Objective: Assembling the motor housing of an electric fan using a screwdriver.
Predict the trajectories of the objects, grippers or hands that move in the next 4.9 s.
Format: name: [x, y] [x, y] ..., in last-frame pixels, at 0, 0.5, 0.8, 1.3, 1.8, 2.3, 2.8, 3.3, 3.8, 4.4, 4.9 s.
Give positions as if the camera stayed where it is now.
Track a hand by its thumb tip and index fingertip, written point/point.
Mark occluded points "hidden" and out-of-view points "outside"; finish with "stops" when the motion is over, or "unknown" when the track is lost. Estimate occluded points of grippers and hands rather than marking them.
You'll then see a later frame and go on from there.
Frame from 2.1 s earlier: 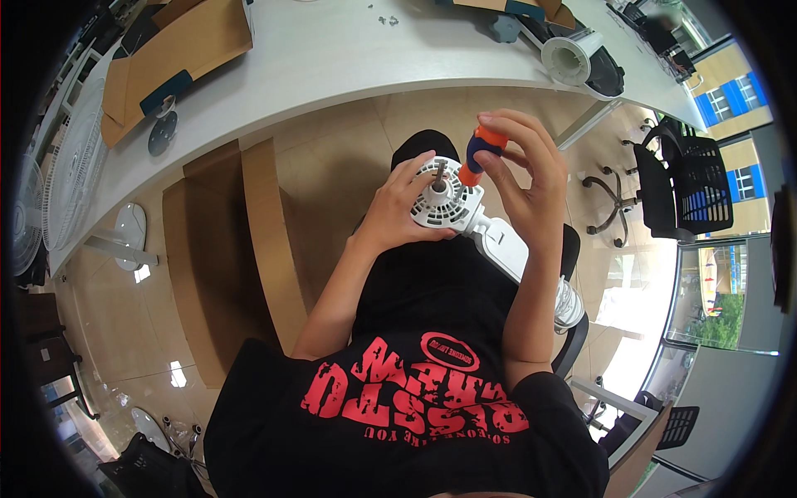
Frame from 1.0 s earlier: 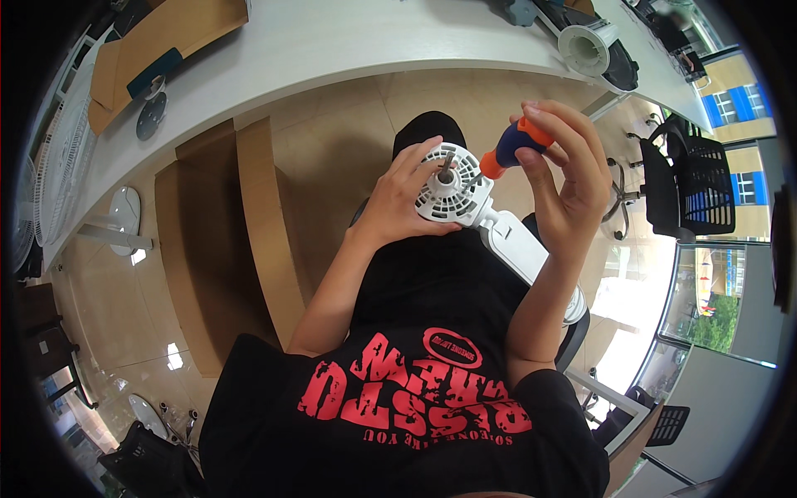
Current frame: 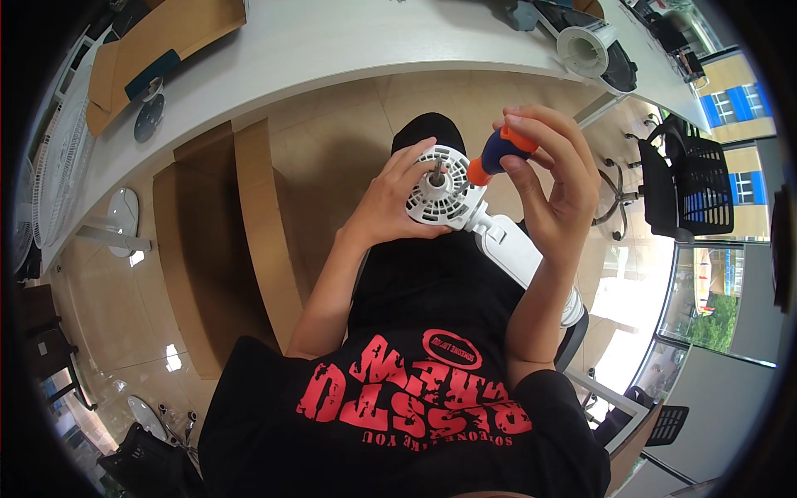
orange and blue screwdriver: [488, 162] [487, 159] [475, 161] [466, 143] [484, 150] [480, 157] [483, 160] [481, 156] [500, 157] [561, 148] [589, 155]
white fan motor housing with column: [448, 195] [446, 194] [433, 203] [429, 196] [437, 190] [443, 189] [443, 188] [452, 184] [461, 182] [483, 183] [500, 188]
left hand: [440, 228]/[441, 169] [436, 229]/[438, 168] [431, 227]/[432, 163] [433, 223]/[431, 156] [435, 220]/[432, 160] [440, 221]/[437, 160] [440, 220]/[435, 159] [443, 218]/[433, 159] [453, 214]/[448, 160] [476, 203]/[489, 154] [494, 199]/[517, 155]
right hand: [496, 155]/[502, 119] [488, 157]/[493, 120] [465, 161]/[471, 120] [460, 148]/[462, 103] [476, 133]/[481, 93] [485, 134]/[488, 108] [491, 134]/[494, 113] [492, 133]/[498, 121] [509, 135]/[519, 125] [553, 134]/[568, 130] [575, 134]/[591, 134]

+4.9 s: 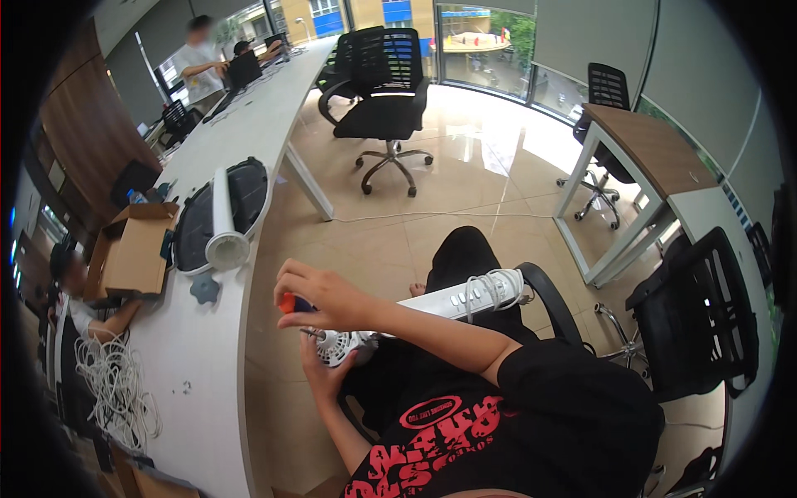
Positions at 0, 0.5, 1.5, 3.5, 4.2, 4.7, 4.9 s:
orange and blue screwdriver: [299, 306] [286, 329] [301, 415] [318, 495] [290, 413] [288, 383] [286, 379]
white fan motor housing with column: [345, 345] [339, 362] [353, 402] [363, 461] [338, 400] [335, 380] [335, 380]
left hand: [354, 351]/[318, 325] [347, 364]/[308, 342] [366, 402]/[317, 396] [375, 454]/[335, 469] [358, 407]/[312, 402] [359, 389]/[310, 376] [360, 390]/[310, 376]
right hand: [281, 323]/[281, 303] [273, 347]/[271, 328] [298, 425]/[282, 417] outside [284, 410]/[254, 411] [280, 372]/[257, 367] [276, 365]/[253, 361]

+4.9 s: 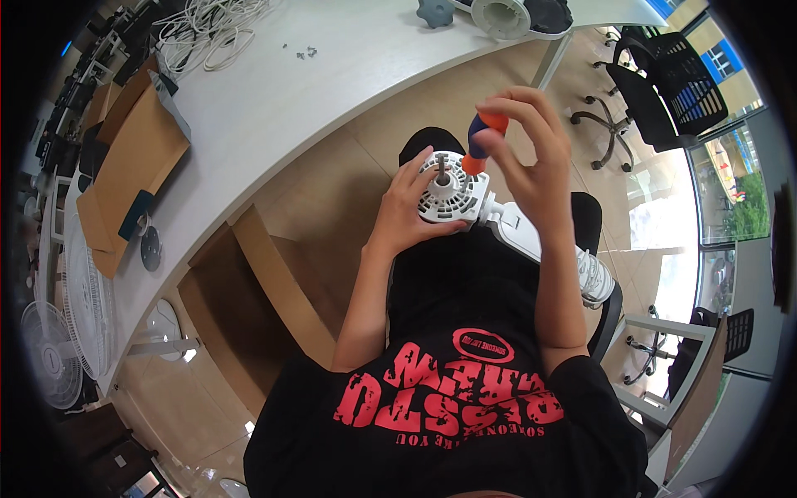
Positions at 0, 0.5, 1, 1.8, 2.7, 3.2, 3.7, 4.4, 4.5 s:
orange and blue screwdriver: [478, 149] [477, 158] [477, 159] [405, 40] [383, 42] [381, 44] [396, 35] [516, 112] [521, 130]
white fan motor housing with column: [455, 195] [455, 196] [455, 197] [457, 192] [451, 194] [447, 194] [449, 195] [450, 212] [449, 216]
small metal screw: hidden hidden hidden [318, 47] [318, 47] [324, 47] [340, 36] [431, 120] [438, 144]
left hand: [460, 227]/[440, 166] [459, 229]/[438, 175] [460, 230]/[439, 175] [462, 223]/[438, 171] [458, 225]/[436, 174] [455, 225]/[429, 171] [455, 226]/[430, 172] [446, 253]/[426, 163] [444, 256]/[428, 167]
right hand: [486, 128]/[479, 98] [482, 144]/[481, 113] [470, 144]/[476, 99] [430, 26]/[431, 28] [409, 28]/[409, 32] [408, 30]/[408, 33] [427, 21]/[425, 24] [565, 105]/[547, 98] [569, 121]/[551, 112]

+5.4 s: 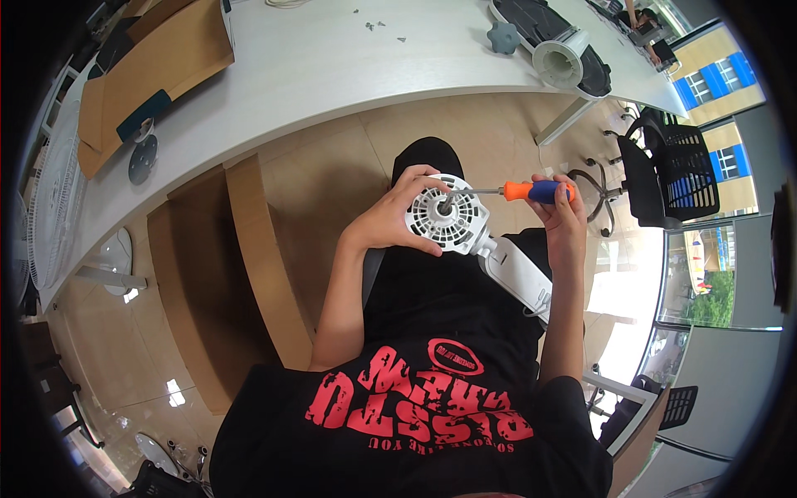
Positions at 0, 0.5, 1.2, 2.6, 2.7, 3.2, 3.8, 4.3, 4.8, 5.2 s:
orange and blue screwdriver: [521, 190] [513, 194] [519, 193] [521, 182] [520, 181] [480, 162] [491, 161] [487, 159] [487, 159] [477, 162]
left hand: [436, 256]/[449, 190] [433, 257]/[449, 201] [440, 242]/[446, 195] [439, 240]/[446, 196] stops
right hand: [564, 183]/[551, 176] [556, 184]/[543, 179] [561, 188]/[547, 184] [557, 171]/[553, 160] [555, 168]/[551, 157] [469, 147]/[485, 125] [482, 143]/[499, 126] [474, 136]/[495, 120] [478, 133]/[496, 121] [464, 148]/[479, 127]

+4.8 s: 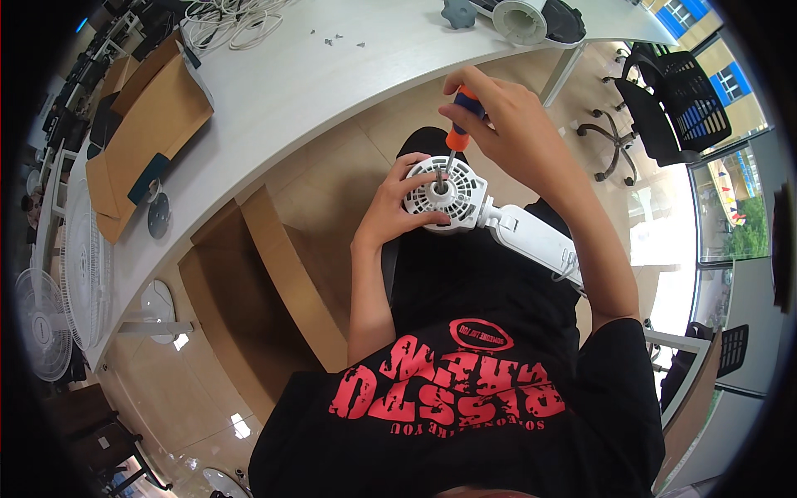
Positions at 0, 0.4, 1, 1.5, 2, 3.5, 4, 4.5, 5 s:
orange and blue screwdriver: [460, 134] [453, 140] [441, 137] [451, 124] [447, 118] [453, 140] stops
left hand: [444, 224]/[442, 181] [445, 222]/[441, 178] [442, 224]/[431, 169] [442, 222]/[434, 174] [441, 221]/[429, 179] [448, 221]/[435, 178] stops
right hand: [443, 112]/[459, 95] [436, 130]/[444, 106] [416, 131]/[418, 102] [438, 110]/[438, 78] [425, 116]/[436, 86] [449, 120]/[453, 91] [452, 121]/[454, 93] [450, 114]/[455, 86] [448, 114]/[452, 89]

